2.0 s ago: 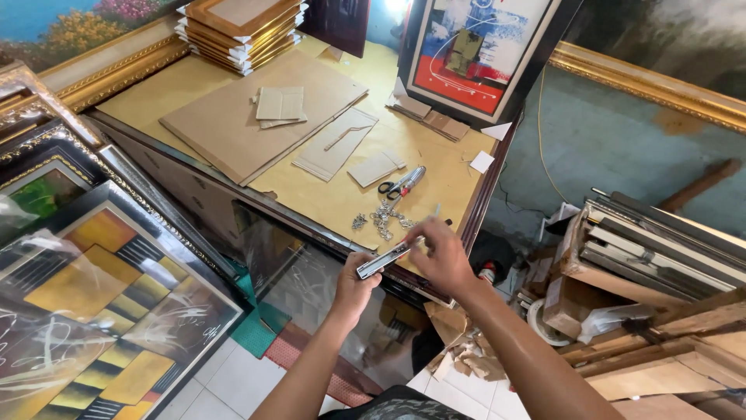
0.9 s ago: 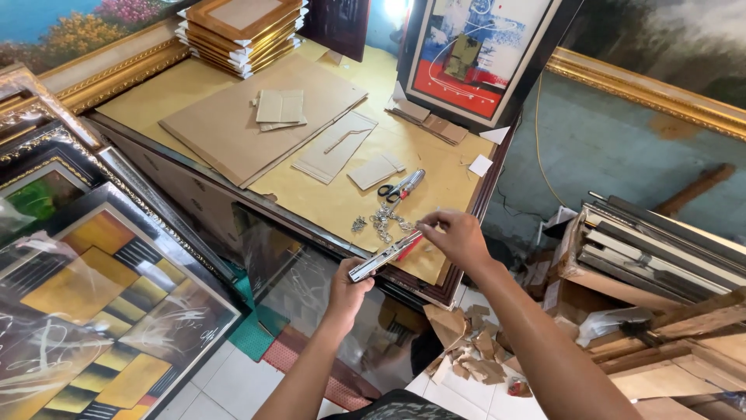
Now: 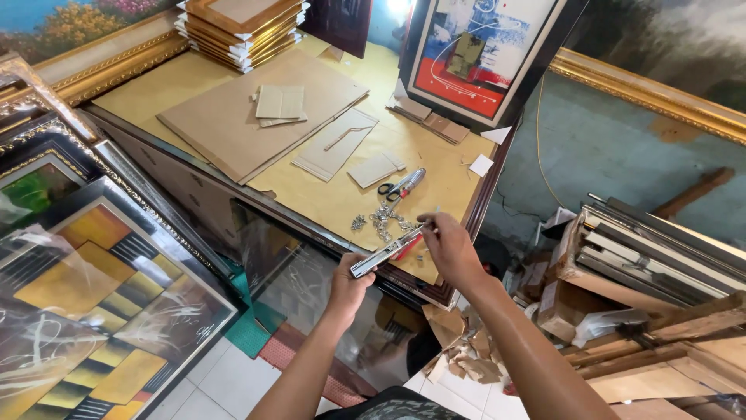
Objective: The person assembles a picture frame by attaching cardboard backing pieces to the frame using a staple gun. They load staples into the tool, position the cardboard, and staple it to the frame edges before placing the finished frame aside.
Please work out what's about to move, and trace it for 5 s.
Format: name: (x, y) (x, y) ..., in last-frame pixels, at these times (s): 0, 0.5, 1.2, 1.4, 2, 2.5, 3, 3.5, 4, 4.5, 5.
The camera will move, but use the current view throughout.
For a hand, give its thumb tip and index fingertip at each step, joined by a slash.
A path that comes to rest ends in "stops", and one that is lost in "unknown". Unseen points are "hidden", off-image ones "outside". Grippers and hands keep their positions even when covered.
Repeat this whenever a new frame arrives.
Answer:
metal staple gun: (389, 250) (388, 255) (387, 264) (385, 264) (382, 262) (385, 261) (379, 264) (389, 255) (382, 260) (388, 254) (384, 258)
right hand: (426, 233)/(422, 222) (402, 246)/(395, 234) (395, 270)/(394, 256) (393, 271)/(393, 257) (396, 271)/(383, 265) (400, 262)/(395, 257) (395, 263)/(389, 262) (396, 239)/(388, 230) (393, 260)/(391, 258) (406, 236)/(399, 226) (396, 255)/(385, 246)

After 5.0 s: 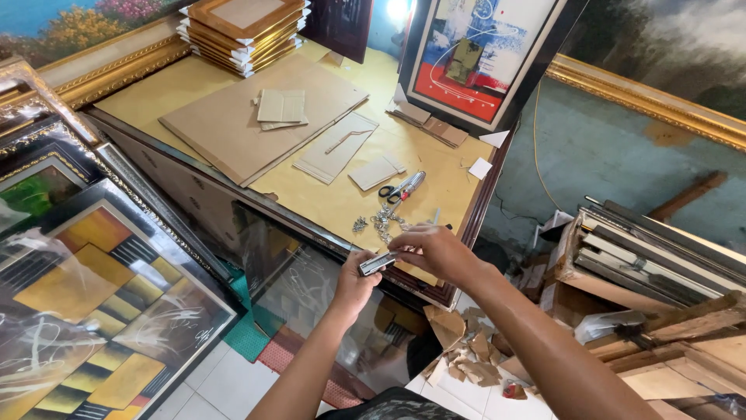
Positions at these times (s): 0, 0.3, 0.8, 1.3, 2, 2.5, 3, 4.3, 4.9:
metal staple gun: (387, 259) (385, 261) (387, 257) (392, 257) (386, 263) (399, 253) (403, 253) (403, 245) (406, 254)
left hand: (378, 275)/(378, 261) (379, 275)/(379, 261) (380, 274)/(380, 263) (383, 275)/(383, 262) (381, 277)/(380, 263) (385, 275)/(382, 263) (389, 276)/(385, 261) (390, 264)/(387, 260) (400, 274)/(391, 269)
right hand: (399, 255)/(389, 247) (398, 259)/(389, 255) (403, 256)/(397, 250) (403, 253)/(403, 250) (407, 259)/(394, 255) (447, 219)/(451, 206) (454, 218)/(421, 231) (461, 215)/(455, 220) (462, 233)/(426, 234)

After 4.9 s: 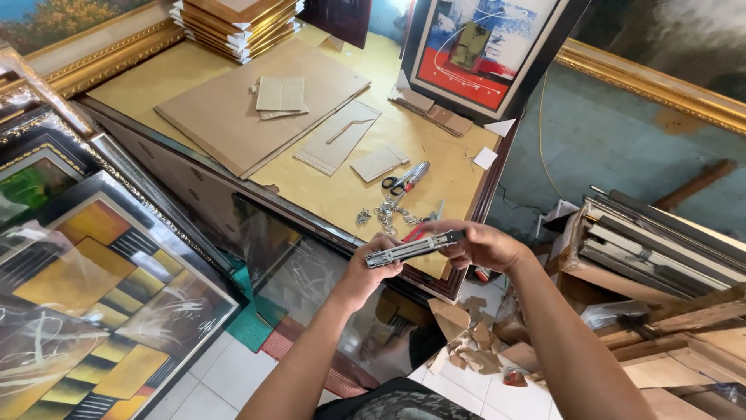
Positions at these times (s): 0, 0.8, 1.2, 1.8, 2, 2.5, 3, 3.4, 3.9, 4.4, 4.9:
metal staple gun: (411, 249) (407, 246) (409, 244) (415, 237) (411, 239) (420, 243) (419, 244) (417, 247) (413, 246) (400, 251) (499, 331)
large black glazed picture frame: (326, 294) (326, 294) (326, 294) (326, 294) (326, 294) (326, 294) (326, 294) (326, 294) (326, 294) (326, 294) (346, 305)
left hand: (405, 269)/(396, 263) (391, 268)/(387, 263) (392, 267)/(389, 260) (397, 262)/(395, 256) (392, 260)/(393, 254) (399, 268)/(403, 256) (408, 268)/(405, 253) (406, 271)/(398, 249) (401, 269)/(397, 242) (412, 246)/(406, 241) (435, 330)/(443, 311)
right hand: (470, 228)/(431, 228) (464, 219)/(462, 242) (473, 221)/(481, 235) (483, 207)/(484, 222) (468, 209)/(461, 209) (473, 213)/(467, 213) (457, 216)/(455, 220) (473, 213)/(442, 233) (455, 221)/(435, 234) (414, 283)/(422, 236) (495, 340)/(496, 327)

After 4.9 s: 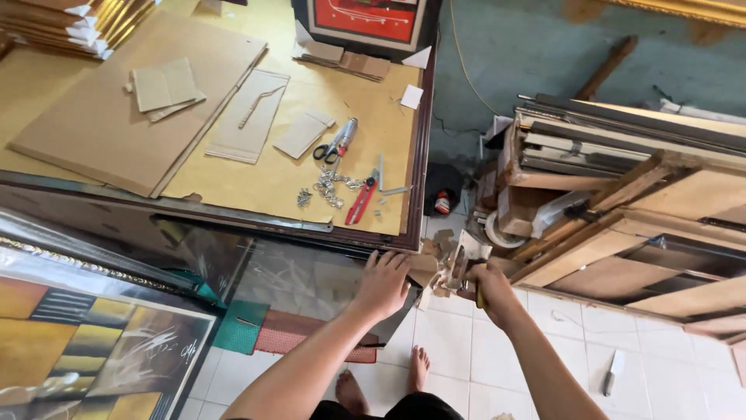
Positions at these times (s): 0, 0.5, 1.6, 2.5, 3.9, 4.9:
metal staple gun: (466, 266) (456, 292) (412, 376) (414, 302) (396, 139) (389, 133)
large black glazed picture frame: (315, 292) (317, 287) (298, 383) (310, 350) (274, 272) (266, 258)
small folded cardboard piece: (303, 133) (303, 133) (303, 133) (303, 133) (303, 133) (278, 130)
left hand: (408, 285)/(410, 265) (414, 325)/(415, 280) outside/(404, 405) (427, 405)/(416, 358) (333, 229)/(339, 222) (141, 208)/(144, 200)
right hand: (465, 276)/(463, 262) (462, 288)/(459, 280) (416, 372)/(427, 367) (457, 318)/(444, 316) (381, 151)/(396, 140) (266, 101)/(268, 95)

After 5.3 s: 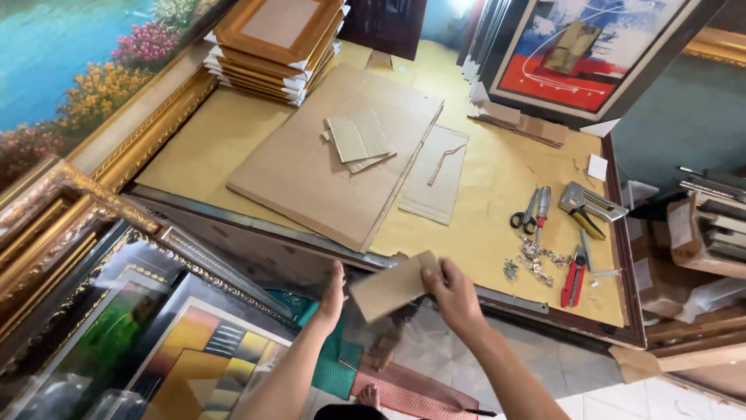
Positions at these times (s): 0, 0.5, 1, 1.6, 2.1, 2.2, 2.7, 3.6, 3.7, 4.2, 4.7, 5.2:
metal staple gun: (589, 208) (589, 208) (589, 208) (589, 208) (589, 208) (589, 208) (589, 208) (589, 208) (589, 208) (575, 205) (598, 172) (397, 294)
large black glazed picture frame: (490, 356) (465, 403) outside outside outside outside outside (446, 411) (463, 401) (481, 354) (481, 387) (449, 395)
small folded cardboard piece: (393, 287) (346, 307) (328, 348) (319, 363) (337, 366) (339, 361) (331, 348) (356, 322) (360, 314) (350, 310) (347, 337) (333, 368)
left hand: (338, 257)/(337, 265) (327, 306)/(330, 289) (308, 364)/(308, 335) (295, 389)/(297, 360) (305, 384)/(302, 355) (305, 380)/(300, 355) (300, 384)/(299, 357) (320, 327)/(346, 317) (330, 318)/(358, 306) (349, 319)/(359, 293) (335, 341)/(349, 326) (329, 366)/(339, 349)
right hand: (425, 271)/(432, 272) (352, 316)/(362, 317) (309, 373)/(323, 365) (299, 391)/(313, 396) outside/(288, 399) outside/(286, 393) (323, 384)/(316, 353) (424, 296)/(429, 278) (492, 270)/(496, 257) (589, 230)/(595, 204) (596, 178)/(602, 184) (425, 272)/(407, 291)

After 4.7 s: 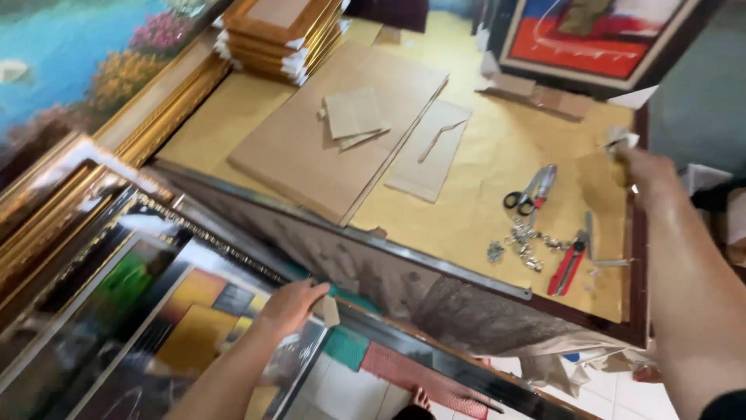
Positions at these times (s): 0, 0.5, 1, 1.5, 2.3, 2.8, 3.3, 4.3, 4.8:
metal staple gun: (624, 149) (372, 271) (343, 330) (340, 340) (330, 317) (329, 323) (342, 287) (413, 210) (413, 210)
large black glazed picture frame: (449, 373) (412, 376) (376, 375) (370, 382) (369, 376) (362, 374) (371, 366) (417, 363) (381, 366)
small folded cardboard piece: (328, 310) (307, 335) (301, 345) (298, 354) (302, 352) (297, 350) (300, 342) (297, 294) (269, 300)
left hand: (306, 310)/(320, 297) (295, 333)/(307, 318) (285, 329)/(300, 325) (285, 334)/(297, 330) (287, 336)/(299, 329) (284, 335)/(298, 329) (286, 329)/(299, 321) (299, 303)/(298, 276) (275, 306)/(274, 294)
right hand: (606, 154)/(617, 161) (389, 249)/(372, 267) (324, 290)/(343, 321) (309, 308)/(329, 337) (318, 315)/(329, 318) (314, 320)/(329, 326) (343, 303)/(339, 290) (285, 278)/(299, 279) (254, 292)/(279, 295)

